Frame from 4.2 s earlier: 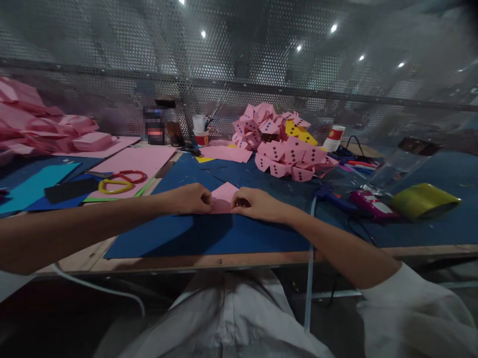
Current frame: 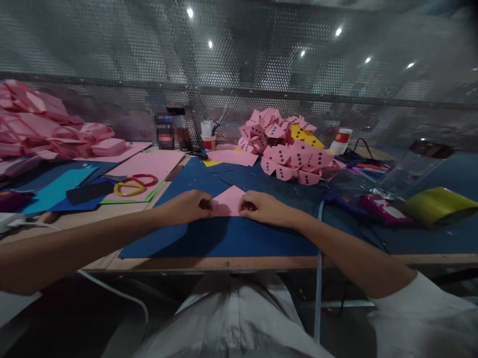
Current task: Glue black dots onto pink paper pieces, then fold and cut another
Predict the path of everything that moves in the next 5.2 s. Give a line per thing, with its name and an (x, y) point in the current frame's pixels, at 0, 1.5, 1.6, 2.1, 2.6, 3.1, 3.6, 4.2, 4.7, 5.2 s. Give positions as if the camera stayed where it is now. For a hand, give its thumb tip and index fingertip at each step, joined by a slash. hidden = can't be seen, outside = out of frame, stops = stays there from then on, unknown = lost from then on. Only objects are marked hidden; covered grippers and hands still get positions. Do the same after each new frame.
left hand: (213, 214)/(212, 216) (215, 214)/(213, 216) (213, 214)/(211, 216) (204, 214)/(203, 215) (193, 214)/(192, 214) (183, 214)/(183, 215) (182, 209)/(186, 205) (221, 212)/(221, 216) (224, 216)/(225, 217) (226, 211)/(227, 214)

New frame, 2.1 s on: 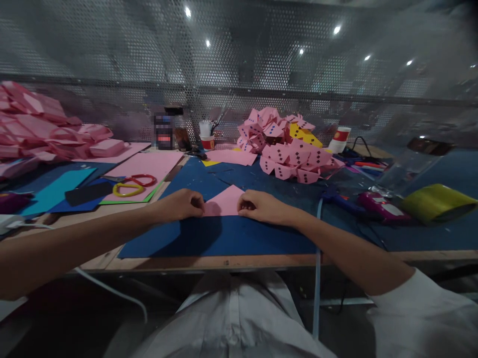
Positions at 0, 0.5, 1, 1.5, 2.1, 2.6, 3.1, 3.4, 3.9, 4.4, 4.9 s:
left hand: (203, 213)/(202, 214) (192, 214)/(191, 214) (182, 213)/(182, 215) (181, 209)/(185, 205) (220, 211)/(220, 216) (223, 215)/(224, 216) (225, 211)/(226, 214) (224, 207)/(227, 210) (224, 207)/(228, 212) (222, 208)/(226, 212) (221, 211)/(225, 214)

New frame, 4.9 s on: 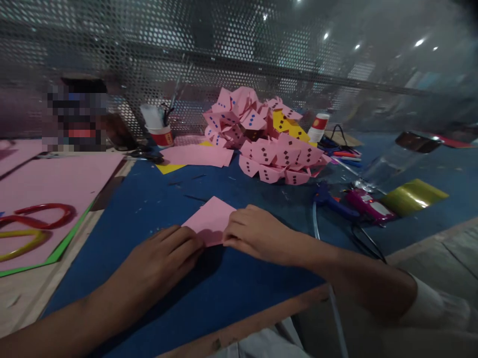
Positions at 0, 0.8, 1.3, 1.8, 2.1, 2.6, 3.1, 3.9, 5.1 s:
left hand: (197, 252)/(204, 251) (200, 239)/(198, 238) (200, 237)/(193, 238) (185, 239)/(180, 240) (181, 238)/(178, 240) (177, 241)/(172, 243) (177, 241)/(173, 241) (192, 255)/(212, 241) (200, 259)/(215, 241)
right hand: (225, 244)/(227, 240) (227, 236)/(233, 237) (226, 235)/(238, 235) (227, 235)/(238, 235) (227, 234)/(238, 236) (227, 235)/(238, 236) (227, 235)/(239, 235) (226, 235)/(239, 235) (240, 236)/(241, 234)

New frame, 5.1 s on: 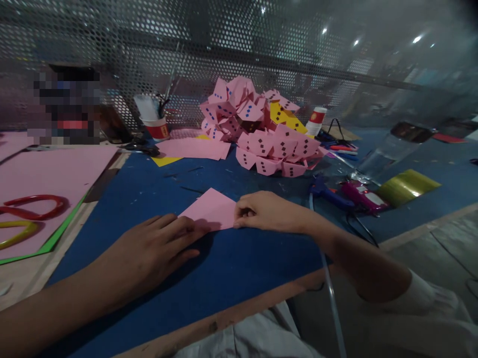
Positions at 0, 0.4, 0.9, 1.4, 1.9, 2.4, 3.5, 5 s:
left hand: (197, 248)/(212, 231) (197, 251)/(216, 228) (197, 250)/(218, 228) (197, 249)/(217, 228) (197, 251)/(219, 226) (198, 249)/(220, 225) (204, 250)/(218, 232) (205, 252)/(219, 232)
right hand: (237, 226)/(238, 224) (243, 226)/(244, 224) (252, 224)/(251, 224) (257, 222)/(256, 222) (260, 222)/(259, 221) (260, 221)/(261, 218) (232, 224)/(232, 224) (244, 223)/(245, 221)

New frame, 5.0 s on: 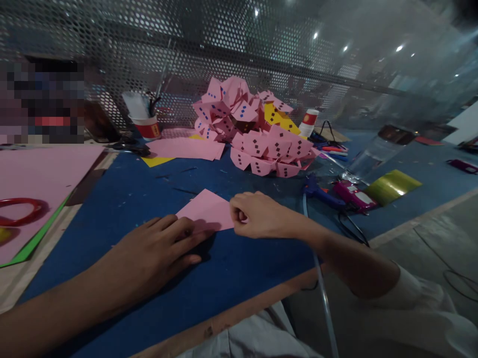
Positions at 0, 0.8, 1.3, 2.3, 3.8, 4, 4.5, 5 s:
right hand: (239, 224)/(240, 222) (250, 221)/(250, 222) (257, 221)/(254, 220) (266, 211)/(264, 210) (228, 222)/(229, 220) stops

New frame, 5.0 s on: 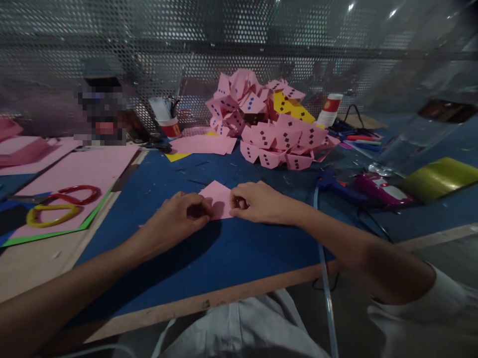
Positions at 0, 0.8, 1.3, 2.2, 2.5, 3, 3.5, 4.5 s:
left hand: (209, 215)/(210, 217) (194, 218)/(195, 220) (189, 220)/(193, 220) (190, 218)/(188, 219) (184, 220)/(187, 220) (180, 222)/(188, 220) (173, 223)/(189, 219) unknown

